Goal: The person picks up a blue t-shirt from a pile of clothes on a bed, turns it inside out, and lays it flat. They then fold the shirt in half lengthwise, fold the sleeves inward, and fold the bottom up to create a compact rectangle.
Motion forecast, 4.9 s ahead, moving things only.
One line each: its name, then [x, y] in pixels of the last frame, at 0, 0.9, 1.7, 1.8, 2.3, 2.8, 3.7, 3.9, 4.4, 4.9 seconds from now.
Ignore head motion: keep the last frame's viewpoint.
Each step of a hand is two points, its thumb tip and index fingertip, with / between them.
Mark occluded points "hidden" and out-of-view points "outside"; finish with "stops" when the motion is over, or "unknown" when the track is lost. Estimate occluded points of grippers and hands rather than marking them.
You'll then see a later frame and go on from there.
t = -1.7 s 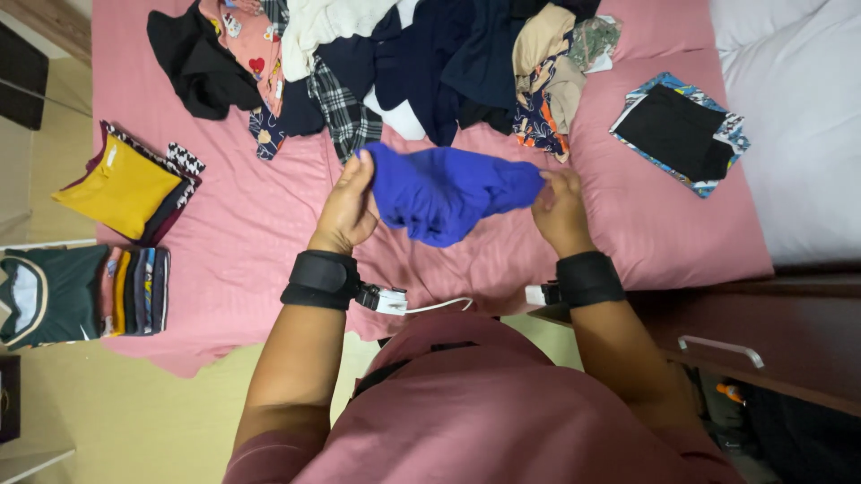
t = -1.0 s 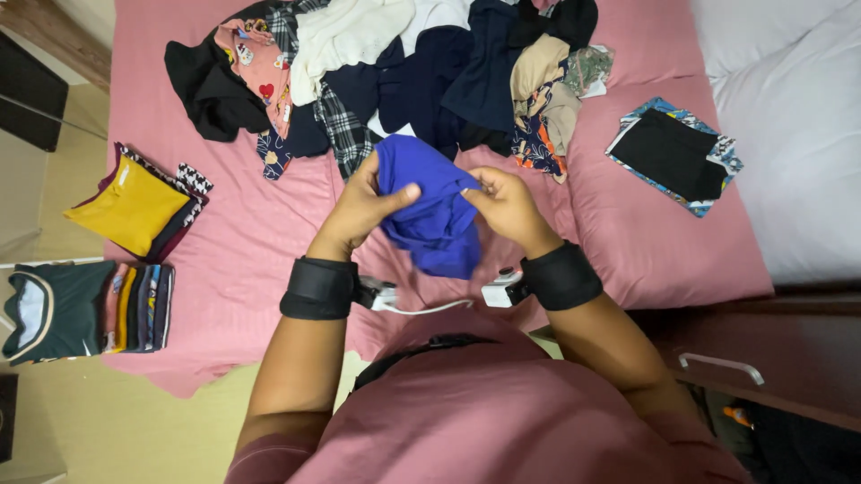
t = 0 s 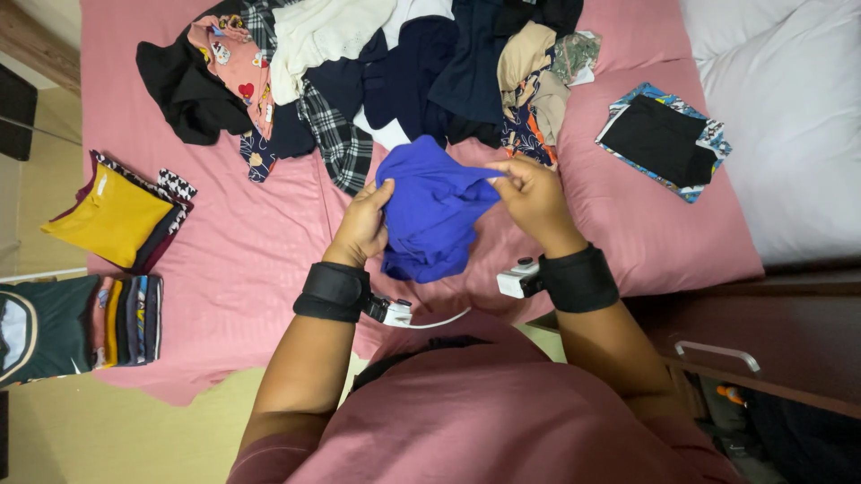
blue t-shirt: [433, 207] [435, 203] [441, 190] [441, 190] [447, 192] [421, 210] [449, 196] [436, 237] [411, 190] [431, 223]
left hand: [392, 180]/[407, 172] [410, 194]/[409, 175] [401, 190]/[412, 187] [392, 175]/[423, 184] [386, 164]/[404, 166] [410, 188]/[413, 156] [421, 210]/[403, 227] [420, 206]/[429, 211] [393, 182]/[384, 126] [428, 203]/[433, 201]
right hand: [493, 182]/[487, 170] [458, 199]/[456, 185] [462, 184]/[447, 151] [462, 187]/[447, 157] [489, 175]/[499, 137] [477, 170]/[497, 167] [491, 156]/[524, 95] [470, 194]/[476, 150] [445, 225]/[453, 209] [458, 207]/[451, 191]

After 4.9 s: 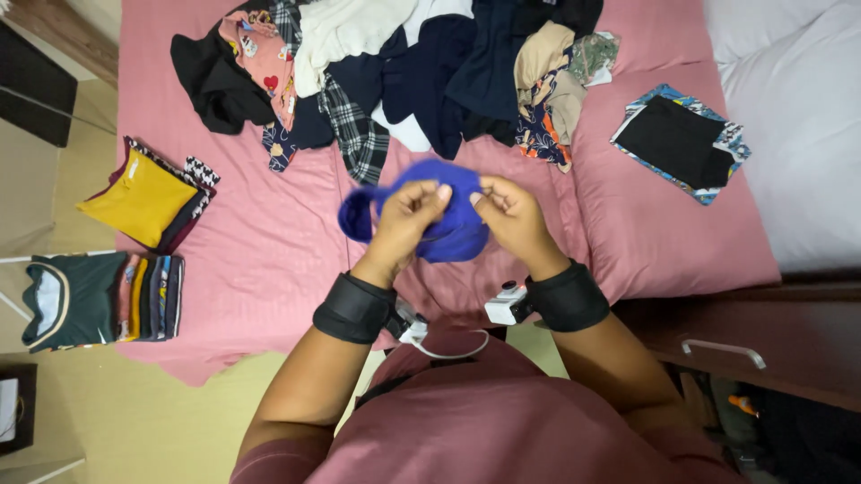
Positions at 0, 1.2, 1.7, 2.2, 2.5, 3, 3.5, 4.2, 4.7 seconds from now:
blue t-shirt: [447, 215] [473, 199] [458, 189] [457, 188] [458, 170] [452, 171] [457, 194] [470, 159] [477, 171]
left hand: [444, 195]/[449, 194] [457, 195]/[460, 153] [420, 157]/[429, 140] [413, 146]/[424, 141] [401, 134]/[414, 136] [408, 136]/[399, 131] [427, 180]/[411, 144] [336, 132]/[348, 103] [362, 140]/[345, 131]
right hand: [475, 200]/[468, 183] [503, 198]/[486, 175] [547, 160]/[550, 122] [536, 161]/[534, 137] [570, 133]/[574, 108] [556, 119]/[561, 114] [483, 139]/[478, 121] [625, 112]/[625, 100] [600, 140]/[598, 130]

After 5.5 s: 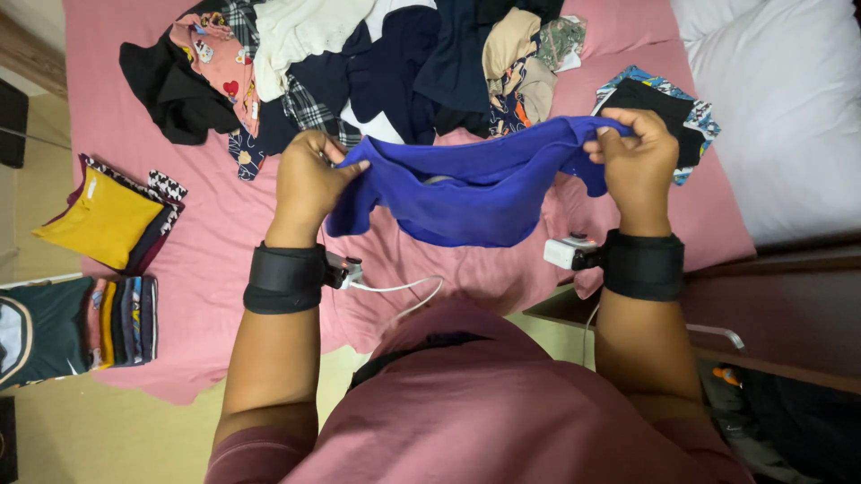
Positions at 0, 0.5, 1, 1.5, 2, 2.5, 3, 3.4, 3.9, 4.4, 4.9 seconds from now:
blue t-shirt: [465, 188] [465, 191] [480, 174] [599, 165] [467, 218] [440, 229] [441, 231] [452, 230] [441, 246] stops
left hand: [364, 166]/[332, 165] [351, 168]/[341, 149] [365, 125]/[360, 120] [429, 85]/[424, 74] [369, 218]/[375, 213] [332, 230]/[337, 222] [402, 307]/[401, 295] [466, 306]/[462, 303] [441, 326]/[441, 309] [431, 329]/[436, 311] [440, 329]/[436, 313]
right hand: [603, 127]/[605, 112] [601, 131]/[601, 114] [639, 128]/[642, 131] [769, 174]/[778, 184] [466, 318]/[466, 309] [414, 343]/[408, 332] [488, 305]/[486, 300] [548, 297]/[549, 287] [553, 278]/[554, 280] [576, 278]/[568, 277] [547, 288]/[555, 285]

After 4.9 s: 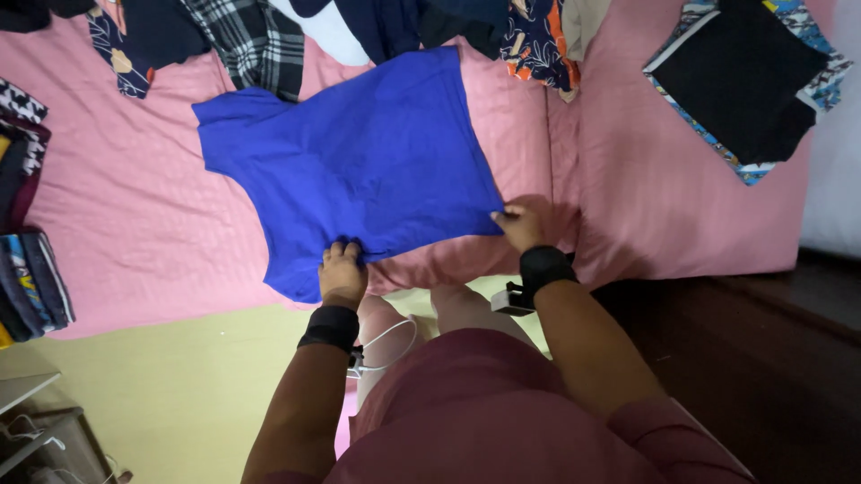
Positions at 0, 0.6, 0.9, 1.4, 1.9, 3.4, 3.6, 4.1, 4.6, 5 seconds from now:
blue t-shirt: [361, 168] [371, 175] [375, 181] [363, 170] [371, 191] [375, 196] [373, 198] [377, 197] [379, 202] [388, 199]
left hand: [360, 263]/[356, 244] [357, 267]/[361, 251] [355, 269]/[359, 257] [433, 161]/[413, 155] [444, 84]/[439, 64] [471, 59]/[461, 47] [446, 69]/[438, 61] [410, 99]/[413, 86] [354, 83]/[352, 79] [380, 74]/[382, 66]
right hand: [489, 215]/[499, 210] [509, 231]/[514, 227] [526, 234]/[526, 240] [500, 239]/[507, 241] [501, 247]/[505, 240] [501, 255]/[510, 255] [500, 251]/[508, 236] [509, 254]/[517, 256] [534, 253]/[543, 258] [546, 251]/[551, 260]

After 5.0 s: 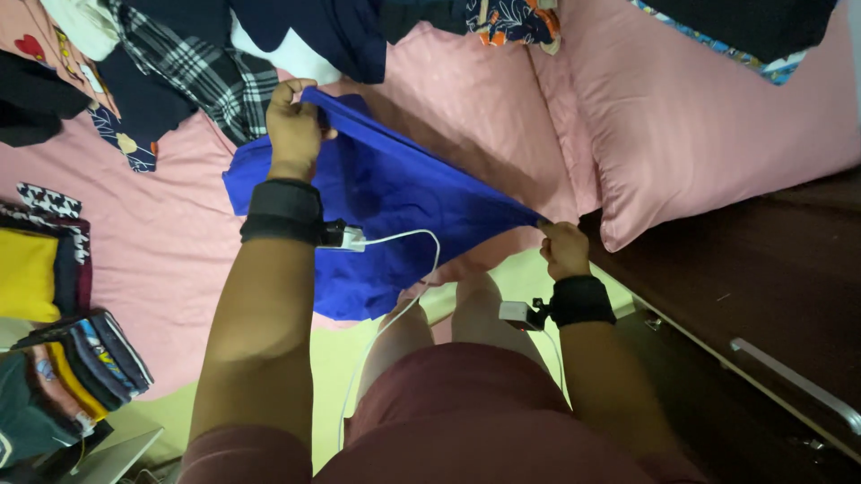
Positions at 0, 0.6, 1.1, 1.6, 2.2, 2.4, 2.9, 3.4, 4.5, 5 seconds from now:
blue t-shirt: [377, 204] [386, 198] [399, 176] [385, 182] [385, 182] [385, 182] [389, 172] [398, 164] [355, 178] [366, 181]
left hand: [314, 92]/[314, 83] [387, 31]/[393, 16] [448, 16]/outside [430, 214]/[413, 184] [410, 231]/[386, 202] [375, 258]/[371, 258] [342, 299]/[289, 304] [351, 298]/[346, 307] [259, 222]/[238, 225] [262, 200]/[251, 205]
right hand: [541, 223]/[549, 230] [552, 220]/[549, 211] [571, 187]/[564, 186] [476, 166]/[472, 138] [484, 113]/[483, 93] [522, 116]/[518, 102] [519, 182]/[535, 158] [539, 193]/[541, 183] [335, 227]/[318, 204] [345, 205]/[338, 186]

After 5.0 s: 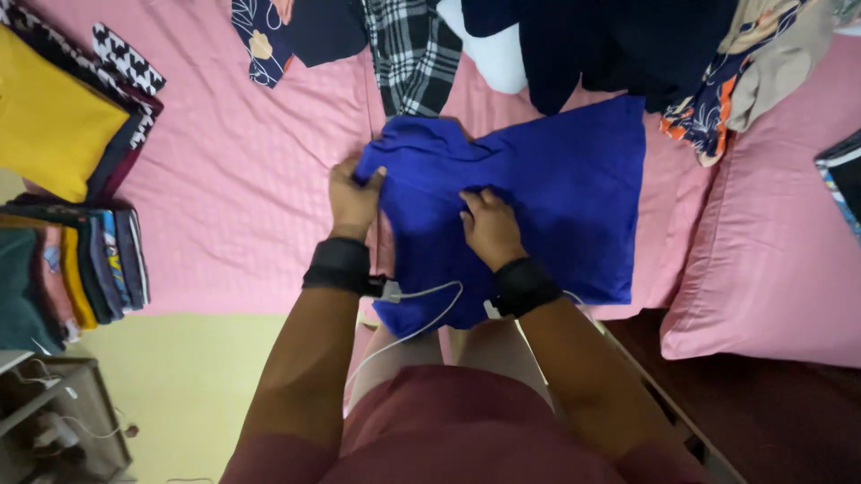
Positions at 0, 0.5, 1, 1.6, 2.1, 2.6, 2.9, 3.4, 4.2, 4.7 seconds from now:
blue t-shirt: [500, 208] [511, 209] [512, 212] [521, 160] [518, 162] [522, 162] [513, 148] [513, 148] [466, 150] [480, 140]
left hand: [384, 171]/[369, 169] [412, 148]/[377, 144] [404, 170]/[393, 159] [422, 59]/[413, 33] [491, 133]/[498, 60] [482, 64]/[478, 58] [488, 133]/[477, 112] [438, 225]/[431, 209] [445, 216]/[447, 186] [447, 245]/[447, 225]
right hand: [460, 217]/[461, 194] [505, 161]/[502, 156] [605, 121]/[604, 111] [629, 89]/[654, 62] [543, 168]/[559, 121] [548, 221]/[551, 206] [547, 246]/[552, 223] [586, 232]/[584, 218] [558, 267]/[555, 255] [585, 242]/[600, 239]

